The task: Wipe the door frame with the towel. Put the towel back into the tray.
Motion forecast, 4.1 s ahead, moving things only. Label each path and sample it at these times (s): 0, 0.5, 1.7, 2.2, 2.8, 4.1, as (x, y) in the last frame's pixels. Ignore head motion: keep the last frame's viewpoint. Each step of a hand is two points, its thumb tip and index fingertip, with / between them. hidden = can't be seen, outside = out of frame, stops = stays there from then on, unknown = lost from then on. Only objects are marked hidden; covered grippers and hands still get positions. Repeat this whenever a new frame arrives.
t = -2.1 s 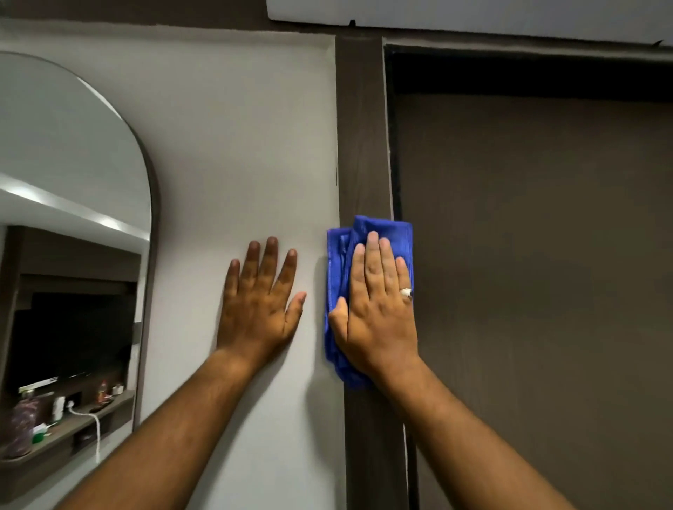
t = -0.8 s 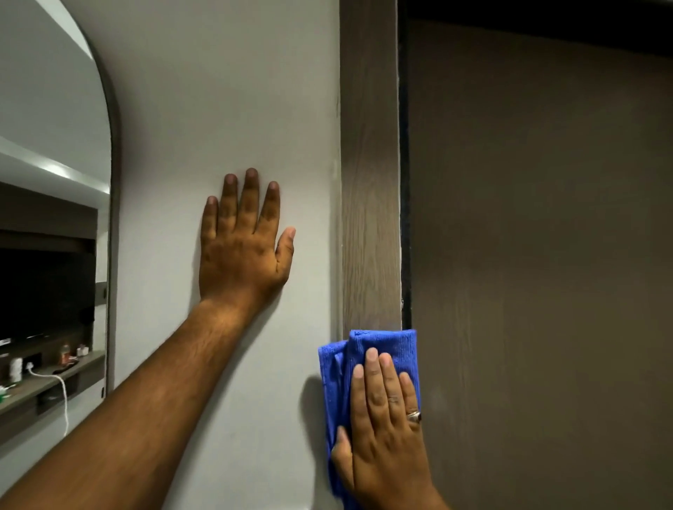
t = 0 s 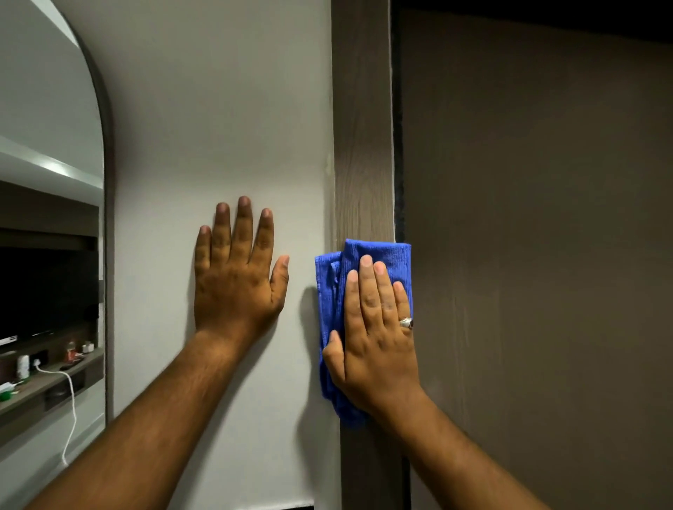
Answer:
folded blue towel: (364, 330) (361, 221) (364, 315) (381, 375) outside hidden
left hand: (280, 258)/(259, 208) (285, 244)/(263, 189) (291, 229)/(263, 176) (360, 375)/(342, 380) outside unknown
right hand: (334, 318)/(354, 260) (330, 214)/(352, 154) (340, 309)/(352, 254) (397, 353)/(417, 351) outside unknown

